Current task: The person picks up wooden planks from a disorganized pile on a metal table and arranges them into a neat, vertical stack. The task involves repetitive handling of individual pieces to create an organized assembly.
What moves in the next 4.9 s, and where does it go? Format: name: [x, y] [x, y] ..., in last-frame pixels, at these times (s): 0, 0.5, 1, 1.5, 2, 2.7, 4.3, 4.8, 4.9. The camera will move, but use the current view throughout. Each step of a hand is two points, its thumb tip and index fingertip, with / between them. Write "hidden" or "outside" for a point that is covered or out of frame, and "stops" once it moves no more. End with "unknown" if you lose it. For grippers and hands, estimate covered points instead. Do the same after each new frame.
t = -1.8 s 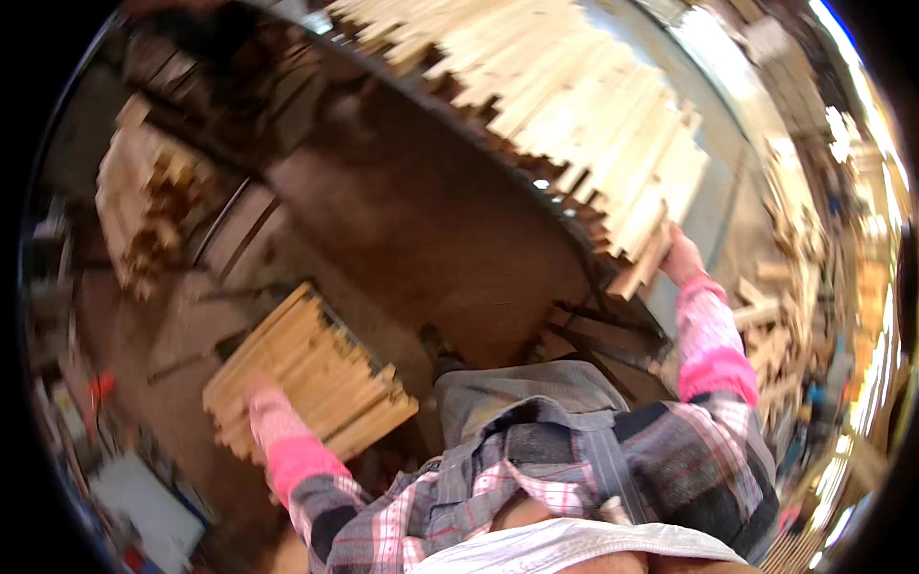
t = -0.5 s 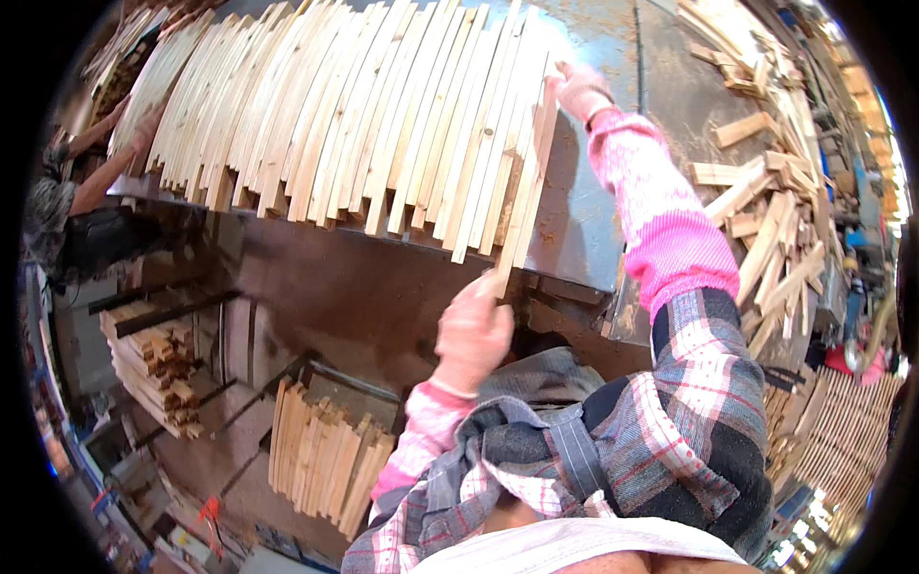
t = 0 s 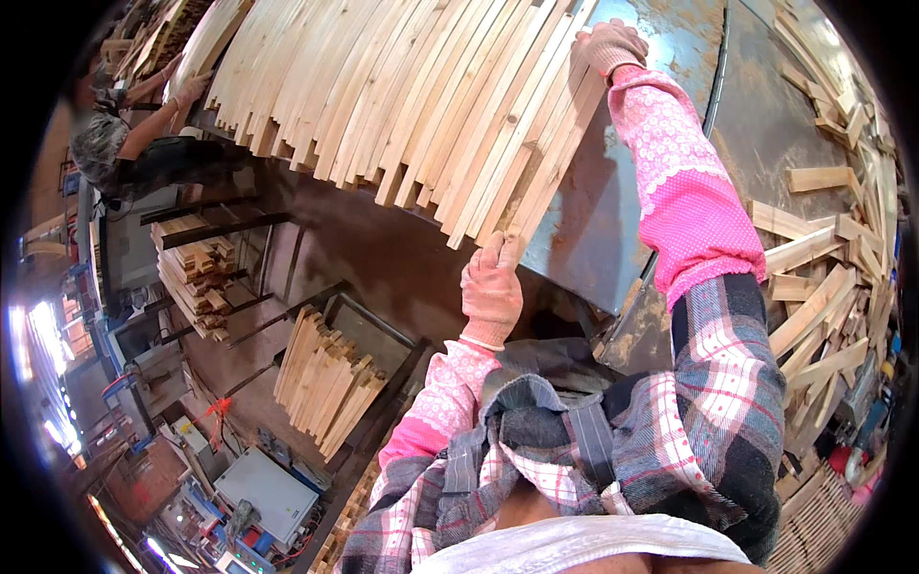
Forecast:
pale wooden plank: [560, 158] [562, 137] [562, 137] [562, 137] [562, 137] [562, 137] hidden hidden hidden
wide pine plank: [528, 151] [532, 111] [528, 134] [784, 187] [778, 320] [723, 250] [590, 154] [573, 139] [573, 139]
long pine plank: hidden hidden [779, 253] [779, 253] [790, 241] [731, 231] [585, 126] [564, 126] [564, 126]
tan wooden plank: hidden hidden [790, 292] [790, 292] [790, 292] [790, 292] [794, 306] [602, 160] [599, 155]
left hand: [506, 267]/[511, 237] [521, 212]/[497, 179] [512, 145]/[519, 140] [674, 213]/[666, 189] [755, 263]/[756, 226] [687, 308]/[681, 255] [566, 211]/[563, 164] [569, 195]/[563, 142] [566, 196]/[561, 143]
right hand: [580, 31]/[606, 30] [567, 11]/[572, 15] [535, 143]/[545, 150] [732, 264]/[727, 257] [756, 341]/[770, 336] [701, 288]/[705, 273] [766, 289]/[763, 280] [523, 274]/[531, 273] [516, 278]/[524, 276]

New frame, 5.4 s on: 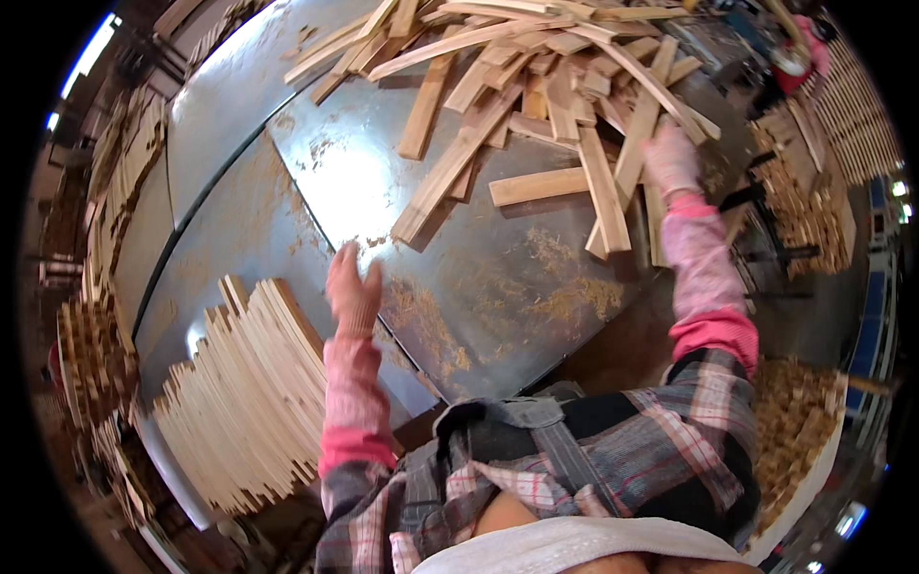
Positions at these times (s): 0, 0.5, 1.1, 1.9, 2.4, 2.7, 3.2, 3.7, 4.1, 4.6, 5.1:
long pale plank: [452, 162] [492, 115] [432, 275] [385, 340] [402, 298] [397, 258] [382, 275] [335, 338] hidden hidden hidden
narrow pale plank: [642, 79] [634, 60] [457, 238] [360, 319] [389, 280] [388, 243] [368, 269] [337, 338] hidden hidden hidden
pair of pine planks: hidden [646, 123] [628, 146] [467, 265] [424, 269] [420, 242] [381, 249] [354, 330] [330, 305] stops
light wooden plank: hidden hidden hidden hidden hidden hidden [469, 48] [469, 48] [469, 47] [435, 58] [374, 13]
left hand: [378, 264]/[355, 244] [472, 183]/[452, 162] [430, 338]/[446, 320] [420, 354]/[424, 342] [422, 303]/[417, 308] [407, 252]/[381, 253] [399, 300]/[372, 296] [371, 338]/[341, 319] [354, 318]/[332, 307] [422, 161]/[399, 147] [470, 173]/[448, 153]
right hand: [645, 145]/[666, 132] [640, 158]/[647, 160] [590, 222]/[582, 218] [506, 368]/[505, 347] [468, 344]/[474, 321] [455, 322]/[464, 296] [410, 330]/[402, 312] [410, 335]/[406, 317] [482, 61]/[485, 44] [504, 53]/[500, 39] [393, 25]/[389, 18]

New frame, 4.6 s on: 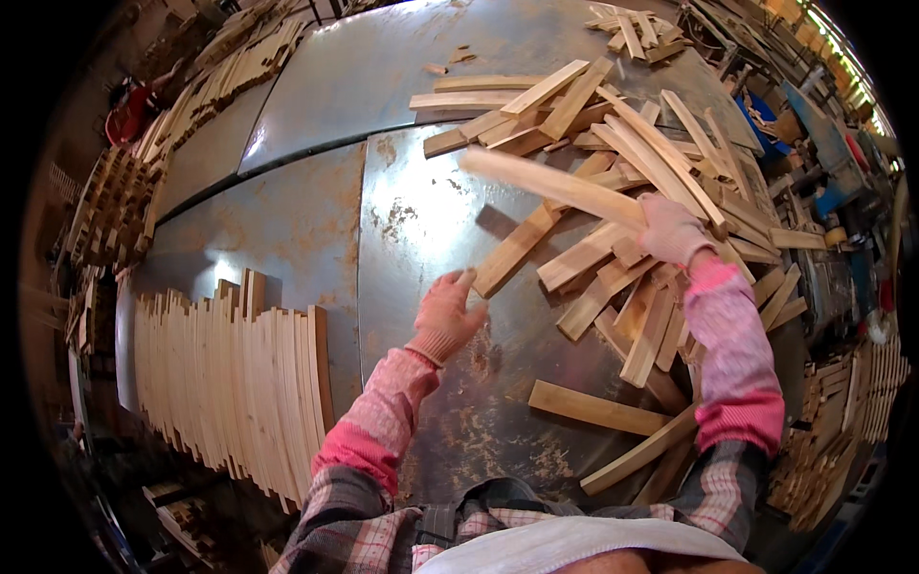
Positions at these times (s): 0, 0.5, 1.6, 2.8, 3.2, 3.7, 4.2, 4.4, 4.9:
light wooden plank: [557, 185] [521, 80] hidden hidden hidden hidden hidden hidden hidden
broad long plank: hidden hidden hidden [511, 268] [443, 439] [349, 480] [328, 455] [342, 382] [361, 362]
pale knotted plank: hidden hidden [315, 402] [315, 402] [315, 402] [315, 402] [315, 402] [315, 402] [341, 352]
smooth pine plank: hidden hidden hidden [527, 132] [483, 289] [518, 411] [525, 361] [482, 293] [456, 340]
left hand: [477, 307]/[463, 274] [520, 338]/[511, 302] [399, 205]/[411, 198] [524, 262]/[509, 247] [442, 457]/[439, 452] [338, 516]/[346, 509] [324, 497]/[332, 488] [348, 411]/[348, 400] [399, 383]/[369, 369]
right hand: [632, 227]/[637, 203] [535, 108]/[535, 95] [412, 192]/[419, 185] [527, 190]/[557, 162] [483, 332]/[506, 317] [518, 442]/[519, 422] [516, 427]/[532, 396] [467, 334]/[501, 316] [455, 360]/[457, 359]

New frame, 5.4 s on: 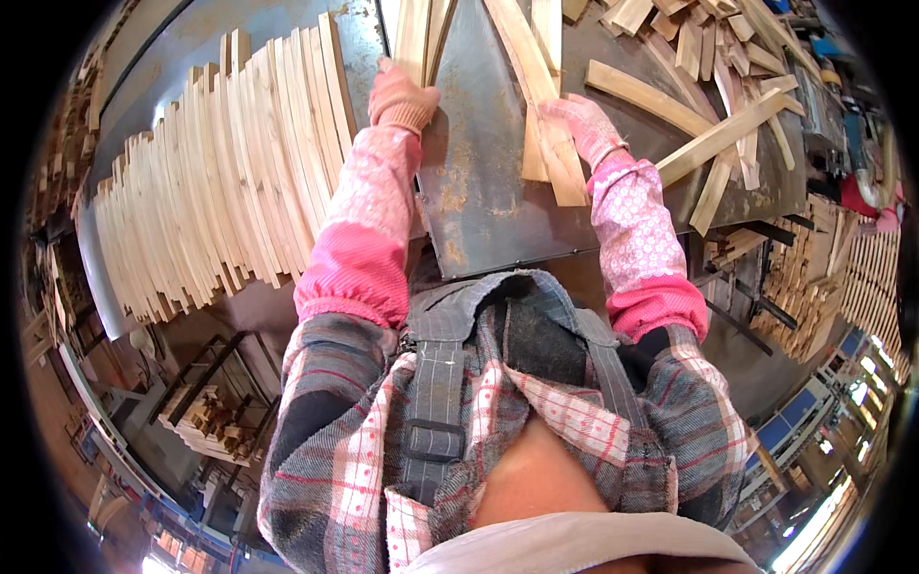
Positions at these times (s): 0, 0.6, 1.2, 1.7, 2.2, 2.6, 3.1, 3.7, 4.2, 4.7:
broad long plank: [411, 65] [361, 133] [364, 149] [347, 130] [347, 130] hidden hidden hidden hidden hidden
pale knotted plank: [437, 43] [369, 129] [377, 133] [362, 110] [362, 110] hidden hidden hidden hidden hidden
smooth pine plank: [543, 98] [513, 105] [435, 131] [445, 133] outside hidden hidden hidden hidden hidden
thick pine plank: [546, 72] [546, 72] [546, 72] [546, 72] [546, 72] [501, 53] [393, 104] [302, 104] [225, 137] [225, 137]
left hand: [432, 91]/[378, 65] [407, 164]/[401, 147] [395, 168]/[365, 138] [432, 124]/[435, 130] [389, 111]/[376, 76] [385, 118]/[360, 90] [392, 114]/[356, 94] [332, 146]/[310, 131] [249, 165]/[228, 152] [416, 14]/[413, 23]
right hand: [546, 105]/[548, 108] [517, 153]/[526, 142] [455, 174]/[449, 170] [457, 190]/[455, 186] outside [508, 38]/[539, 9] [407, 97]/[416, 91] [334, 135]/[339, 135] outside outside

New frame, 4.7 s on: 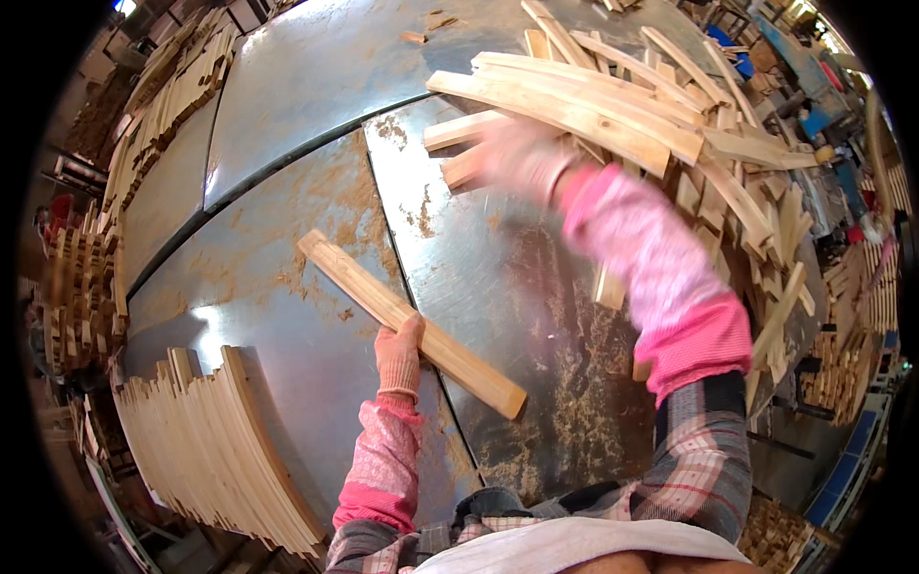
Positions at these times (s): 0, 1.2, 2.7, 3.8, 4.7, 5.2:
honey-colored plank: [412, 323] [392, 436] [320, 463] [274, 451] hidden hidden
wide pale plank: hidden [405, 354] [405, 354] [460, 272] hidden hidden
slim pale plank: hidden [478, 345] [339, 443] [292, 447] [286, 440] hidden
brownish wooden plank: hidden [463, 287] [463, 287] [416, 273] hidden hidden
left hand: [415, 312]/[414, 315] [425, 426]/[420, 408] [351, 447]/[297, 432] [300, 463]/[272, 445] [314, 451]/[282, 432] [545, 182]/[515, 179]
right hand: [483, 173]/[496, 161] [477, 397]/[492, 370] [400, 502]/[395, 467] [492, 348]/[521, 305] [438, 380]/[452, 349] [582, 161]/[595, 158]

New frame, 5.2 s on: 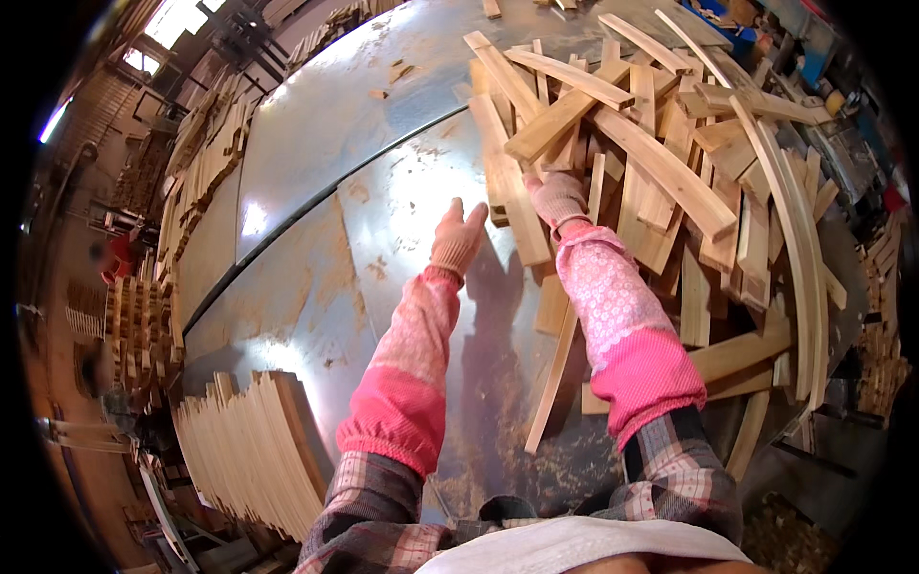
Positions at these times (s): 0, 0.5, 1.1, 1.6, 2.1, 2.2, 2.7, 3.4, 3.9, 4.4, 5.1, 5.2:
flat pine plank: [510, 184] [457, 260] [441, 450] [363, 471] [376, 472] [378, 471] [377, 474] [323, 499] [323, 483] [340, 452] [322, 455] [322, 455]
pair of pale slats: hidden [476, 155] [425, 339] [460, 366] [461, 367] [466, 369] [372, 494] [339, 511] [339, 511] hidden hidden hidden
rough-edged plank: hidden hidden hidden [419, 420] [419, 420] [419, 420] [419, 420] [442, 391] [460, 412] [440, 477] [354, 474] [352, 476]
reddish pine plank: hidden hidden [448, 425] [448, 425] [448, 425] [448, 425] [448, 425] [443, 399] [464, 421] [429, 447] [406, 431] [394, 436]
left hand: [483, 206]/[464, 208] [466, 275]/[462, 276] [446, 479]/[448, 454] [383, 487]/[364, 476] [369, 472]/[364, 460] [370, 465]/[368, 454] [392, 509]/[389, 502] [314, 500]/[346, 481] [315, 482]/[335, 459] [359, 464]/[325, 442] [354, 475]/[372, 466] [350, 477]/[364, 466]
right hand: [524, 177]/[549, 169] [474, 267]/[507, 259] [443, 395]/[473, 344] [481, 406]/[527, 368] [504, 409]/[529, 369] [514, 408]/[537, 371] [439, 508]/[445, 493] [455, 444]/[493, 406] [481, 461]/[495, 437] [487, 496]/[458, 476] [428, 490]/[439, 479] [418, 496]/[430, 483]

